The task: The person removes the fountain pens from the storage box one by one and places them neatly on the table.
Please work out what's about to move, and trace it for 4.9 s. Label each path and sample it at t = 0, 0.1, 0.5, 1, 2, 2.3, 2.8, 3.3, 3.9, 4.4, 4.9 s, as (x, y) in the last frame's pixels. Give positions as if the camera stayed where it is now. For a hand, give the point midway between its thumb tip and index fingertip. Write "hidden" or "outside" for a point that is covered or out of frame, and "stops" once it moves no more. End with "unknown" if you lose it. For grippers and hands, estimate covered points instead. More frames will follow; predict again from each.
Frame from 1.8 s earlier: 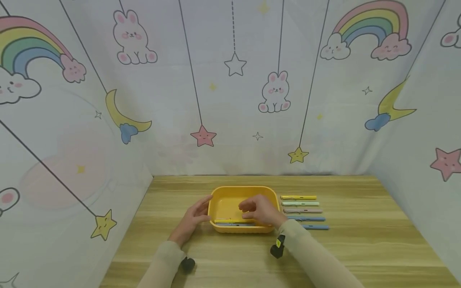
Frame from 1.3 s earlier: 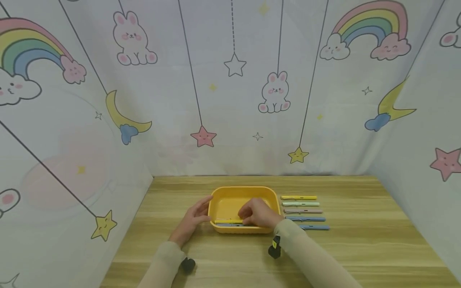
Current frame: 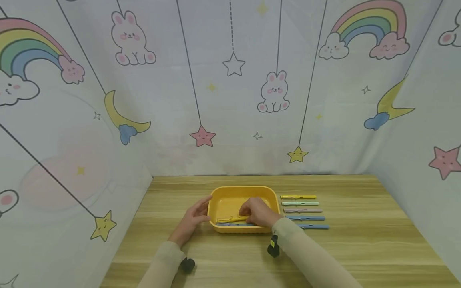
yellow fountain pen: (236, 219) (235, 219) (238, 217) (241, 212) (247, 202) (252, 202) (259, 201) (274, 201) (294, 210) (306, 218) (309, 230)
right hand: (238, 216) (238, 216) (240, 215) (242, 210) (250, 200) (254, 199) (263, 199) (278, 200) (297, 208) (309, 217) (311, 227)

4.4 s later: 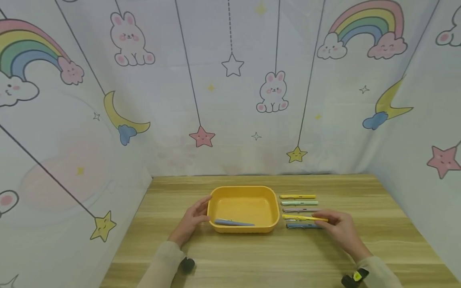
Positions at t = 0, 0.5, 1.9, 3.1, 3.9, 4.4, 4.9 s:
yellow fountain pen: (305, 218) (308, 229) (311, 235) stops
right hand: (308, 216) (310, 227) (313, 234) (312, 220) (286, 206) (266, 200) (247, 202)

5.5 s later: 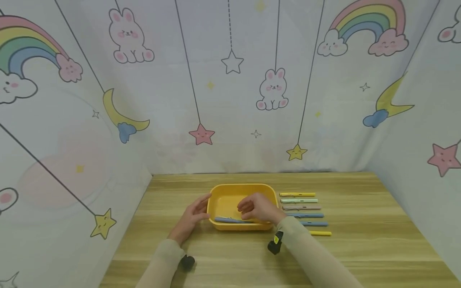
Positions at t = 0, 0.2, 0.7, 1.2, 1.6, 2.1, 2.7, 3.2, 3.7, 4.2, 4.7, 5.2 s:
blue fountain pen: (234, 221) (234, 221) (235, 221) (235, 221) (237, 219) (238, 213) (236, 209) (239, 208) (242, 203) (249, 199) (261, 199) (274, 201)
right hand: (236, 212) (236, 217) (238, 219) (239, 217) (239, 216) (239, 211) (238, 206) (241, 203) (245, 199) (252, 198) (265, 198) (277, 201)

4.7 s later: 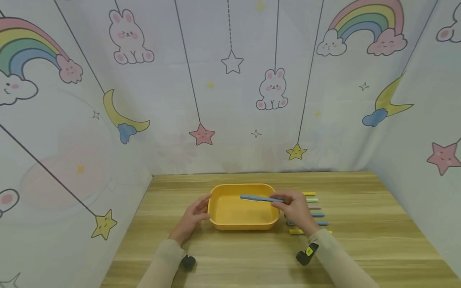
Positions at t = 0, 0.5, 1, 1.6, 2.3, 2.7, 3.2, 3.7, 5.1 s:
blue fountain pen: (261, 198) (273, 201) (284, 207) (301, 217) (313, 235) (314, 239) stops
right hand: (266, 197) (278, 201) (290, 205) (307, 216) (318, 231) (319, 235) stops

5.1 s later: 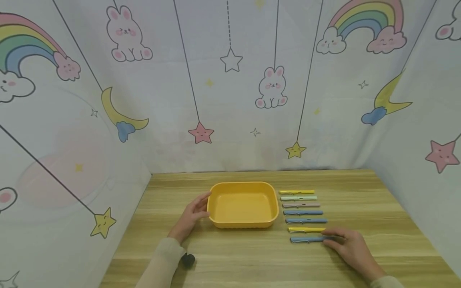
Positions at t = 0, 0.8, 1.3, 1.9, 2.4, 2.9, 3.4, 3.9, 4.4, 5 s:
dark red fountain pen: hidden hidden hidden hidden hidden hidden (238, 221) (238, 219) (239, 213) (239, 205)
right hand: (316, 235) (285, 206) (263, 197) (243, 198) (240, 212) (244, 217) (244, 216) (243, 217) (242, 212) (242, 204)

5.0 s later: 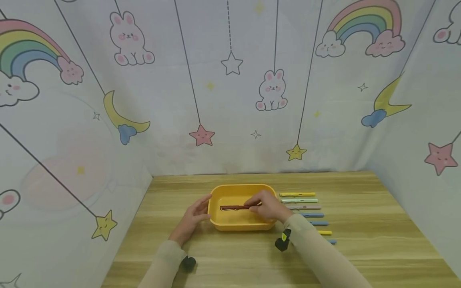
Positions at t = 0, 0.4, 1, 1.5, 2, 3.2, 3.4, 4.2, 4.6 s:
dark red fountain pen: (240, 207) (247, 199) (252, 196) (261, 196) (272, 201) (300, 226) (305, 232) (313, 247) (315, 252)
right hand: (242, 206) (248, 200) (256, 195) (264, 195) (275, 200) (305, 224) (310, 230) (318, 245) (320, 249)

